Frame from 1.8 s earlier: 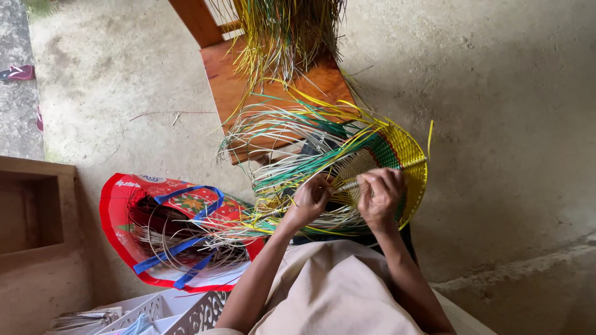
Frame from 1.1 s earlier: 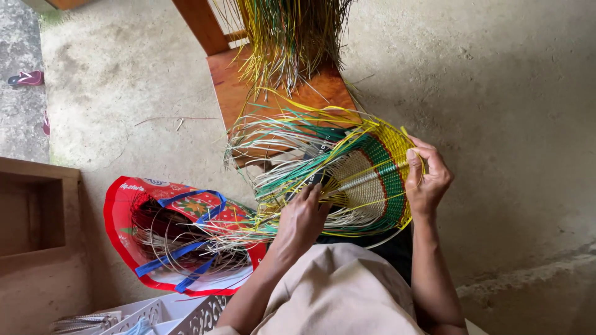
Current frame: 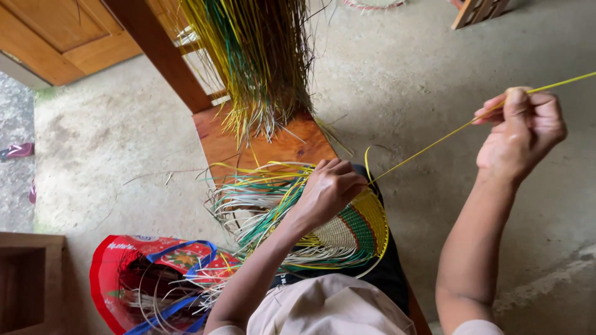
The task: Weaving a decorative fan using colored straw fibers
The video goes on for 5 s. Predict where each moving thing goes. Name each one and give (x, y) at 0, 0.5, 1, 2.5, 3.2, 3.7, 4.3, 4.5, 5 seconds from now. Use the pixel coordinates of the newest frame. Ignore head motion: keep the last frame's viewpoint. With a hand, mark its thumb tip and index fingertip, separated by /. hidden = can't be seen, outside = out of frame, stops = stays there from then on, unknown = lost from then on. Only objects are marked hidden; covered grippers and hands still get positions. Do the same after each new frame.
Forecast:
woven straw fan with yellow, green and cream bands: (331, 228) (333, 225) (334, 224) (332, 221) (330, 221) (329, 218) (325, 213) stops
long yellow straw strand: (456, 131) (490, 115) (440, 141) (413, 145) (409, 157) (374, 159) (329, 252) (328, 264) (433, 226)
left hand: (365, 189)/(363, 184) (361, 185)/(358, 183) (361, 180)/(357, 179) (359, 178)/(355, 177) (356, 178)/(356, 172) (353, 175)/(352, 172) (345, 161)/(342, 161) (347, 165)/(345, 164) (341, 163)/(344, 154)
right hand: (513, 93)/(518, 97) (567, 89)/outside (393, 137)/(386, 139) (360, 197)/(358, 173) (350, 181)/(366, 179) (337, 225)/(339, 231) (352, 328)/(324, 308) (352, 191)/(354, 181) (343, 186)/(340, 183)

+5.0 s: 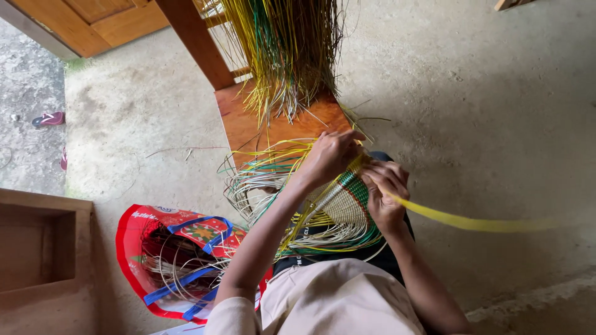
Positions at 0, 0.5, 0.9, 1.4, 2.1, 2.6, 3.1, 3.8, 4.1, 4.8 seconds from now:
woven straw fan with yellow, green and cream bands: (335, 200) (337, 204) (342, 211) (340, 213) (345, 218) stops
long yellow straw strand: (452, 220) (453, 205) (456, 130) (486, 137) (425, 147) (423, 146) (412, 140) (413, 143) (419, 142) (421, 144)
left hand: (358, 150)/(362, 141) (357, 157)/(359, 156) (379, 174)/(378, 171) (373, 175)/(369, 173) (377, 178)/(379, 177) stops
right hand: (359, 173)/(357, 171) (360, 182)/(357, 185) (417, 143)/(419, 134) (538, 121)/(551, 100) (443, 124)/(432, 121) (436, 119)/(425, 118) (404, 127)/(395, 128) (407, 133)/(398, 133) (406, 145)/(396, 151) (396, 146)/(388, 155)

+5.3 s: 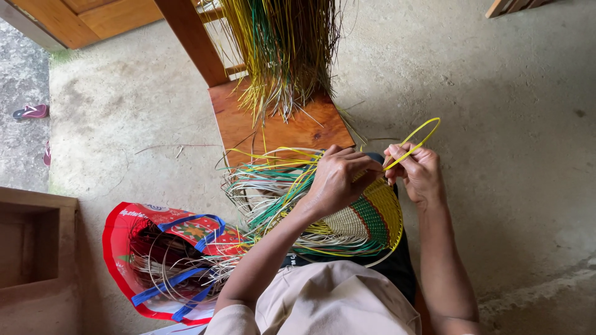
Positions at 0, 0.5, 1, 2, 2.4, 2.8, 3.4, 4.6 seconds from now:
long yellow straw strand: (420, 143) (419, 142) (422, 171) (417, 167) (407, 170) (394, 201) (425, 149) (362, 130)
left hand: (380, 174)/(377, 174) (380, 173)/(377, 171) (379, 171)/(375, 169) (382, 178)/(380, 176) (378, 174)/(374, 171) (375, 175)/(371, 172) (378, 182)/(374, 180) (370, 185)/(376, 185)
right hand: (394, 146)/(390, 154) (392, 147)/(389, 154) (383, 174)/(389, 164) (439, 147)/(444, 146) (450, 167)/(419, 156) (380, 194)/(380, 183) (407, 150)/(404, 158) (357, 117)/(361, 128)

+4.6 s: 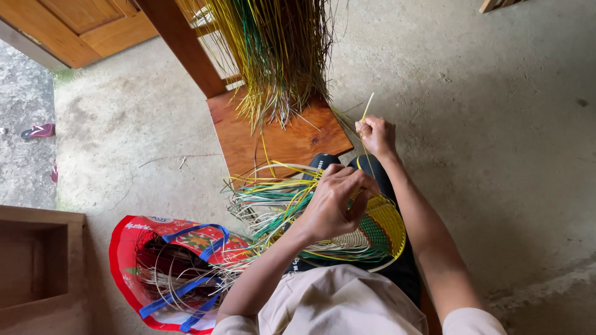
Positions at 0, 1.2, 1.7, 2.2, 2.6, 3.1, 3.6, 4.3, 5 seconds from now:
woven straw fan with yellow, green and cream bands: (346, 231) (344, 208) (344, 202) (343, 200) (344, 194) (354, 194) (364, 196) (361, 203) (356, 203)
long yellow straw strand: (361, 135) (404, 180) hidden hidden hidden hidden hidden hidden hidden
left hand: (369, 192)/(374, 192) (374, 165)/(373, 161) (358, 170)/(361, 154) (312, 208)/(313, 202) (310, 209)/(306, 196) (292, 212)/(282, 201) (304, 211)/(297, 212) (333, 212)/(329, 209) (304, 251)/(304, 252)
right hand: (356, 122)/(360, 133) (428, 186)/(424, 185) (553, 223)/(556, 222) (406, 189)/(412, 182) (387, 199)/(392, 182) (408, 218)/(414, 199) (418, 220)/(423, 202) (416, 228)/(418, 211) (409, 222)/(414, 207)

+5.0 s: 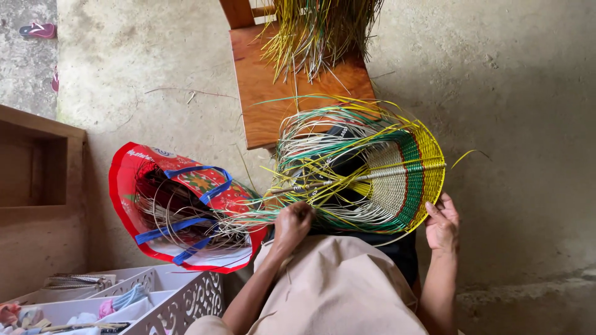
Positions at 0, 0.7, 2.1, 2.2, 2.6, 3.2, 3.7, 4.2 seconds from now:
woven straw fan with yellow, green and cream bands: (377, 174) (373, 171) (367, 172) (366, 171) (368, 170) (369, 169) (367, 165) (377, 164)
left hand: (313, 212)/(313, 214) (308, 202)/(308, 207) (316, 210)/(316, 208) (315, 207)/(312, 196) (314, 190)/(313, 202) (311, 192)/(307, 197) (317, 192)/(314, 187) (325, 196)/(323, 184)
right hand: (426, 203)/(436, 188) (422, 202)/(437, 191) (320, 203)/(317, 202) (319, 203)/(319, 206) (319, 205)/(321, 208) (327, 204)/(327, 205) (329, 194)/(335, 198) (300, 214)/(308, 220)

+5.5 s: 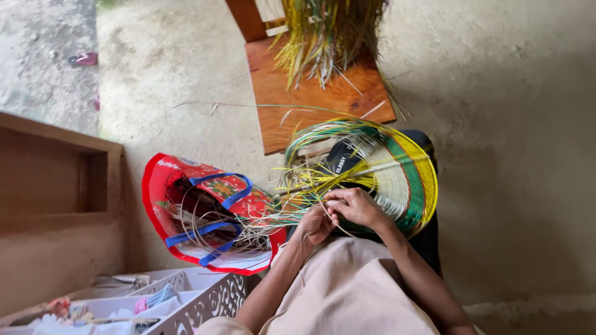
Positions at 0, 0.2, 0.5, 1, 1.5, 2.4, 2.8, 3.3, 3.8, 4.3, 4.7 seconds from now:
woven straw fan with yellow, green and cream bands: (372, 175) (370, 178) (360, 181) (331, 183) (324, 180) (325, 190) (324, 186) stops
left hand: (331, 202)/(329, 204) (331, 196)/(333, 200) (323, 191)/(328, 192) (305, 157)/(310, 153) (338, 158)/(331, 153) (317, 189)/(316, 183) (307, 189)/(312, 182) (307, 189)/(315, 185) (308, 191)/(315, 183) (312, 197)/(316, 189) (317, 200)/(321, 194)
right hand: (329, 205)/(322, 202) (327, 202)/(324, 202) (328, 187)/(332, 188) (327, 184)/(330, 185) (361, 128)/(358, 129) (338, 188)/(329, 174) (330, 190)/(325, 182) (339, 219)/(335, 221) (414, 211)/(408, 176) (345, 212)/(354, 229) (343, 211)/(351, 227)

